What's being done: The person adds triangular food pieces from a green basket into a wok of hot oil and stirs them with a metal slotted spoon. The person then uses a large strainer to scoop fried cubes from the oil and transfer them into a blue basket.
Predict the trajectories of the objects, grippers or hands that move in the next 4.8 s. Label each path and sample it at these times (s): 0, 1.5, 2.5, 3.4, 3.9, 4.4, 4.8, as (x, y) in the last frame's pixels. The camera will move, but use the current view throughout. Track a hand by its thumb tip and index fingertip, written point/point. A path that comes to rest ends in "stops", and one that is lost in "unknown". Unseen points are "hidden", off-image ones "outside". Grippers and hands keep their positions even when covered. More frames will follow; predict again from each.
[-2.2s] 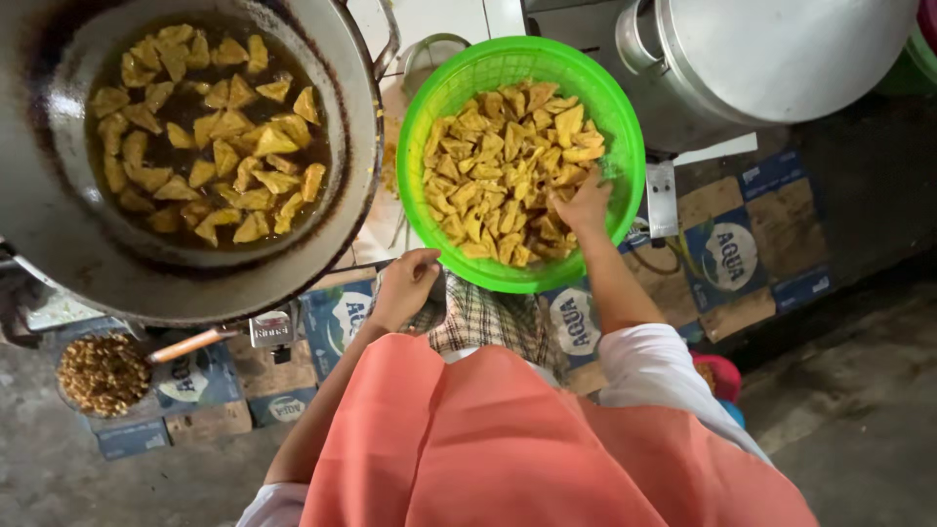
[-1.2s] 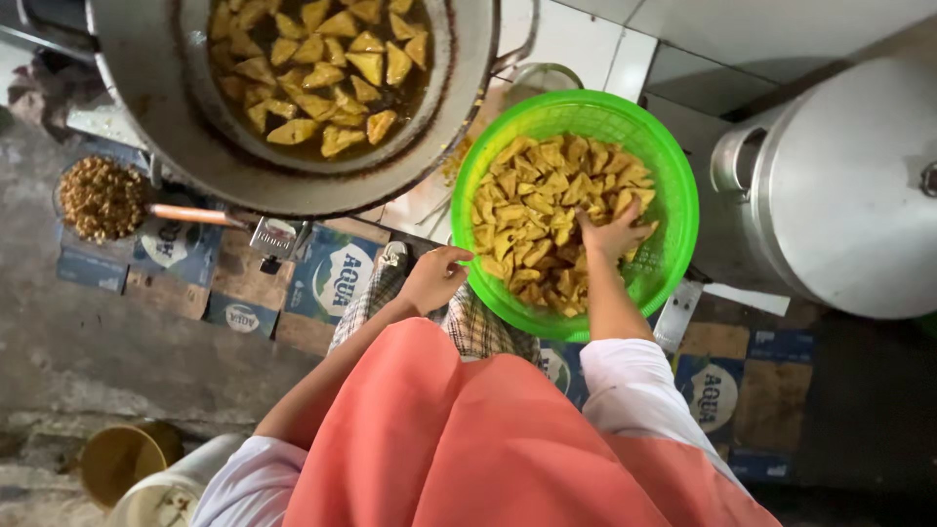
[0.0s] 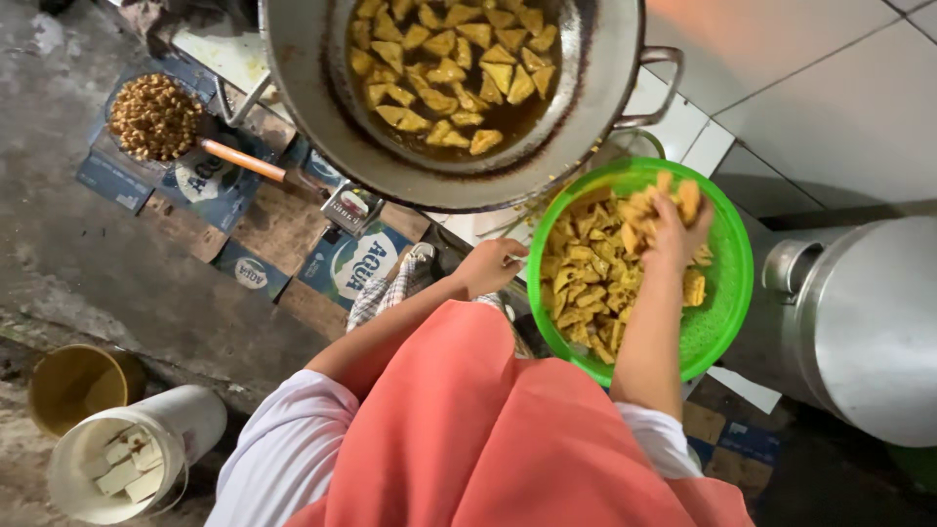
handful of yellow tofu triangles: hidden hidden hidden (596, 232) (637, 248) (636, 197) (526, 111)
left hand: (517, 265)/(527, 252) (528, 289)/(533, 278) (526, 286)/(531, 276) (521, 287)/(527, 276) (530, 268)/(536, 261) (526, 258)/(533, 251) (511, 260)/(519, 249)
right hand: (659, 197)/(701, 191) (575, 273)/(607, 255) (542, 256)/(573, 208) (563, 251)/(594, 223) (616, 253)/(648, 252) (614, 198)/(655, 191) (512, 135)/(537, 106)

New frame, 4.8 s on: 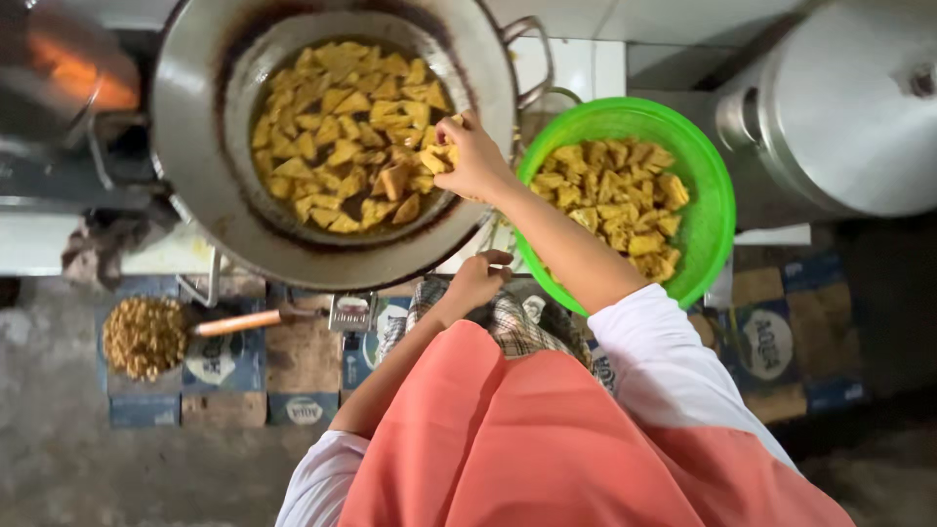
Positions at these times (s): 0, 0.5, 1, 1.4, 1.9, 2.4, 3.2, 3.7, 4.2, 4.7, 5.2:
metal mesh strainer with long handle: (545, 110) (545, 110) hidden hidden hidden hidden (530, 231) (514, 239) (505, 234) (532, 310) (545, 178)
handful of yellow tofu triangles: (438, 151) (414, 167) hidden hidden hidden hidden hidden hidden hidden hidden hidden
left hand: (506, 274)/(507, 260) (495, 291)/(496, 279) (507, 303)/(509, 293) (505, 315)/(510, 307) (510, 312)/(513, 305) (511, 314)/(510, 309) (414, 360)/(413, 349) (410, 366)/(410, 355) (433, 346)/(433, 334) (433, 329)/(436, 315) (406, 329)/(410, 314)
right hand: (439, 177)/(444, 142) (420, 195)/(408, 147) (581, 223)/(589, 212) (585, 286)/(593, 278) (612, 300)/(618, 295) (521, 295)/(517, 286) (507, 255)/(535, 235) (491, 263)/(502, 259) (508, 341)/(517, 340) (598, 432)/(625, 443) (619, 347)/(637, 362)

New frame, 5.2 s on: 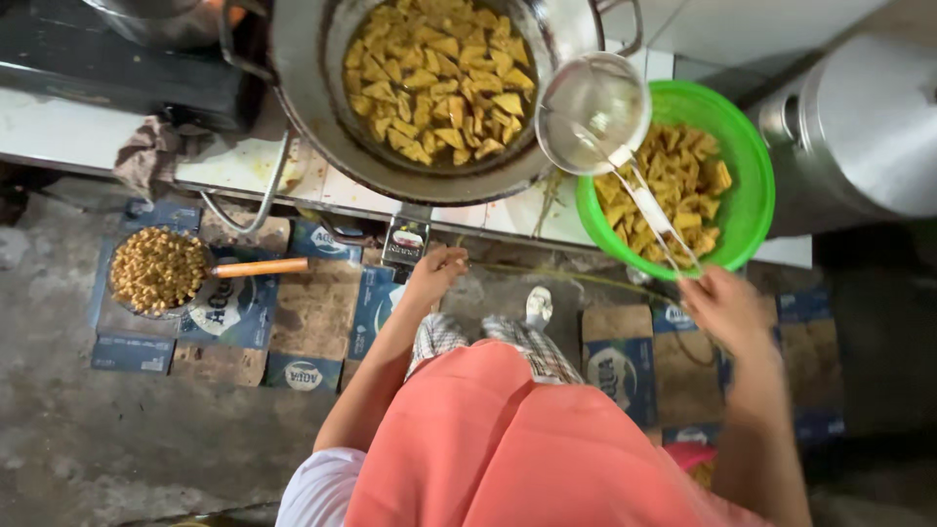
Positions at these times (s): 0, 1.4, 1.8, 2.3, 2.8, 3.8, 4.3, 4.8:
metal mesh strainer with long handle: (609, 143) (497, 61) (448, 83) (508, 50) (486, 69) (508, 71) (477, 66) (490, 66)
left hand: (460, 266)/(465, 254) (454, 253)/(456, 243) (446, 254)/(446, 243) (454, 247)/(457, 238) (459, 241)/(463, 235) (413, 258)/(419, 248) (427, 251)/(434, 245) (452, 239)/(458, 234)
right hand: (682, 283)/(697, 299) (573, 124)/(576, 136) (528, 146)/(537, 158) (567, 130)/(573, 146) (556, 152)/(562, 167) (548, 174)/(550, 186) (519, 168)/(521, 184) (542, 167)/(544, 181)

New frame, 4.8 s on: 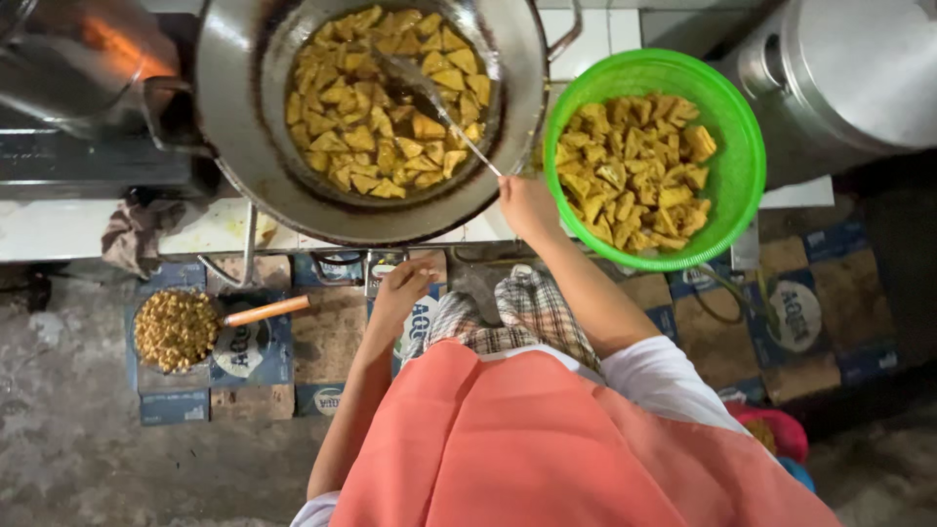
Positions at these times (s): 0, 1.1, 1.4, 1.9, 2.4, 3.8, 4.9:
metal mesh strainer with long handle: (425, 88) (423, 100) (436, 119) (395, 126) (381, 137) (362, 124) (401, 119)
left hand: (424, 272)/(431, 263) (425, 269)/(432, 260) (420, 277)/(427, 267) (406, 304)/(412, 290) (398, 297)/(402, 287) (413, 314)/(405, 301) (390, 292)/(394, 277)
right hand: (501, 181)/(508, 192) (502, 196)/(509, 207) (510, 202)/(519, 216) (487, 223)/(497, 235) (485, 192)/(493, 198) (480, 145)/(493, 150) (497, 196)/(500, 198)

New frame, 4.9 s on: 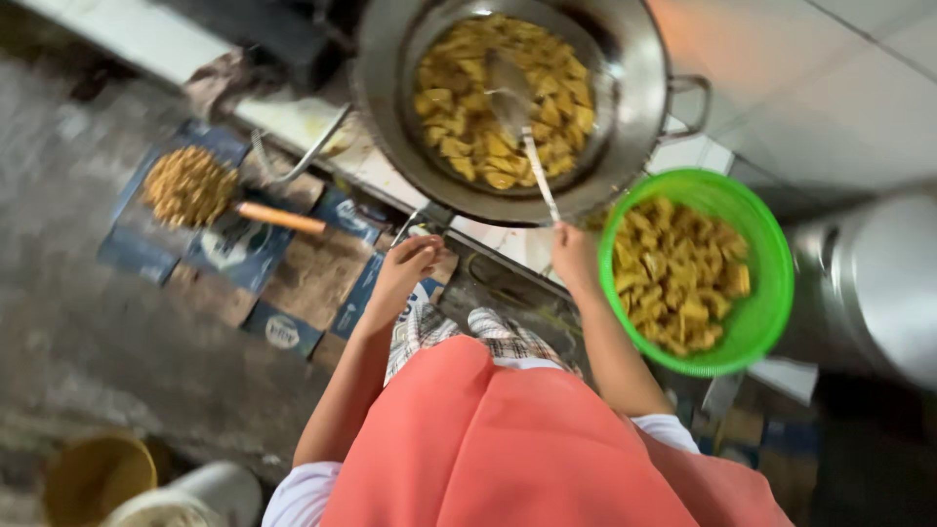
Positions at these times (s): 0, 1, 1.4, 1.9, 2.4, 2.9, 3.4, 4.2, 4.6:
metal mesh strainer with long handle: (518, 117) (587, 128) (566, 129) (552, 129) (541, 164) (566, 158) (538, 128) (499, 140) (495, 140)
left hand: (429, 248)/(438, 239) (429, 225)/(440, 221) (454, 209)/(464, 206) (448, 177)/(461, 177) (446, 198)/(455, 207) (468, 207)/(462, 217) (444, 167)/(427, 189) (415, 165)/(400, 185) (424, 175)/(408, 197)
right hand: (558, 224)/(557, 229) (578, 249)/(570, 264) (561, 236)/(556, 252) (509, 238)/(499, 253) (466, 266)/(452, 276) (487, 267)/(473, 276) (492, 228)/(487, 243) (460, 228)/(480, 220) (448, 231)/(473, 227)

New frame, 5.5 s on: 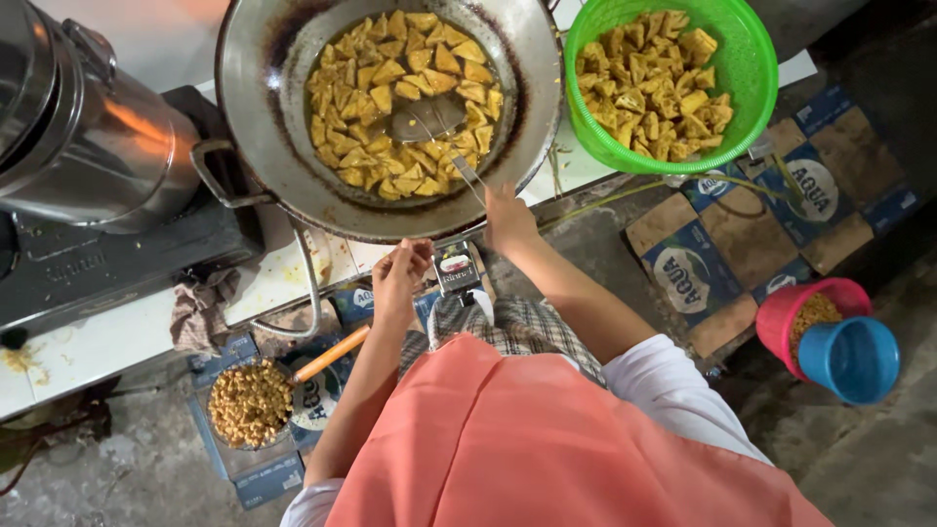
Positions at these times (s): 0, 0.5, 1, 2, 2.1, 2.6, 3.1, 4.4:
left hand: (405, 243)/(420, 260) (480, 223)/(483, 251) (677, 205)/(674, 229) (895, 119)/(902, 116) (902, 110)/(907, 107) (912, 64)/(915, 63) outside outside
right hand: (496, 225)/(491, 194) (527, 235)/(543, 206) (720, 250)/(731, 240) outside outside outside outside outside

